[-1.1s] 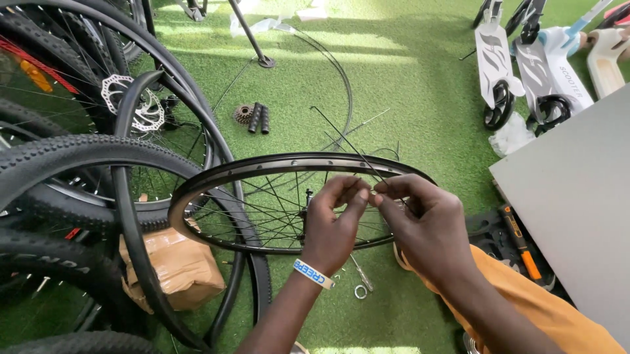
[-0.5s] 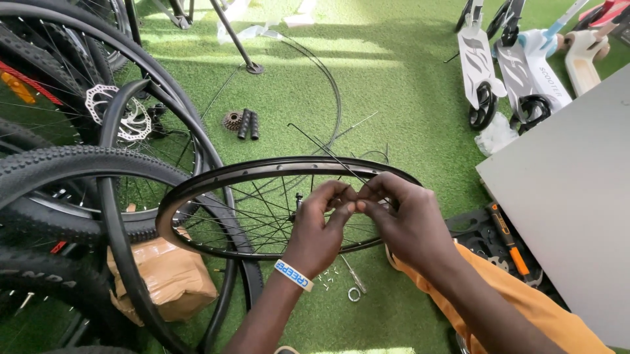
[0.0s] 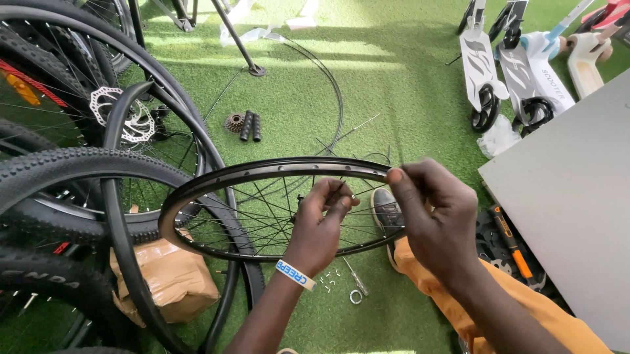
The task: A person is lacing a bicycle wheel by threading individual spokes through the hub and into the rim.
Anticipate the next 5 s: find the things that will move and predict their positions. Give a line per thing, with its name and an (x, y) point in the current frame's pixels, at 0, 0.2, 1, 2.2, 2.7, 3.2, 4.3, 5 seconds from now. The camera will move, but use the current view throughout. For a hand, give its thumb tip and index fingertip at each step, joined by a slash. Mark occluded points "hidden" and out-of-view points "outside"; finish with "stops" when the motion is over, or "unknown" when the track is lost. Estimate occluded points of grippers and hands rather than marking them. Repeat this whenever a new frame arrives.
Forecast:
black bicycle wheel without tire: (290, 208) (291, 209) (291, 208) (291, 205) (288, 208) (303, 209) (298, 215) (295, 215)
black wheel spoke: (400, 141) (488, 145) (482, 171) (488, 130) (441, 125) (495, 111) (420, 84) (408, 100)
left hand: (347, 199)/(354, 196) (346, 198)/(353, 195) (347, 198)/(350, 191) (339, 189)/(354, 194) (331, 192)/(348, 197) (338, 193)/(352, 189) stops
right hand: (395, 173)/(389, 180) (406, 164)/(404, 172) (393, 166)/(404, 200) (420, 140)/(412, 152) (396, 141)/(383, 157) (394, 147)/(387, 153) (354, 150)/(361, 159) (361, 143)/(362, 153)

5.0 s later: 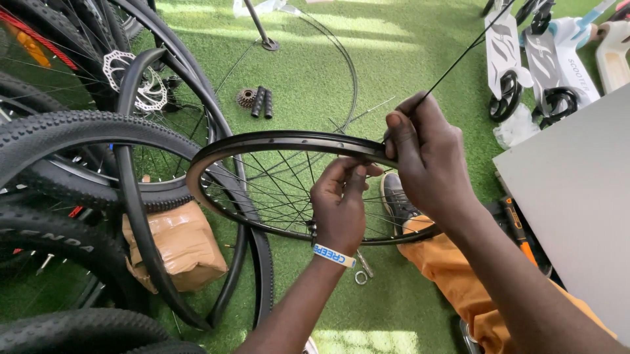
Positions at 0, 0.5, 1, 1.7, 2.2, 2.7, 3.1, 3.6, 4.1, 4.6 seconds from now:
black wheel spoke: (449, 71) (456, 62) (457, 59) (452, 58) (457, 70) (448, 63) (457, 55) (471, 53) (469, 51) (490, 49)
left hand: (361, 170)/(374, 163) (362, 170)/(372, 161) (361, 171)/(374, 162) (363, 172)/(372, 163) (363, 167)/(376, 165) (364, 171)/(370, 167) (363, 172)/(363, 165) (361, 172)/(359, 165) (366, 171)/(364, 164) (364, 172)/(374, 175)
right hand: (393, 116)/(392, 127) (390, 121)/(386, 133) (391, 121)/(387, 133) (380, 125)/(390, 140) (378, 126)/(390, 139) (372, 130)/(387, 143) (373, 131)/(389, 134) (384, 133)/(380, 106) (386, 135)/(399, 117) (418, 123)/(405, 115)

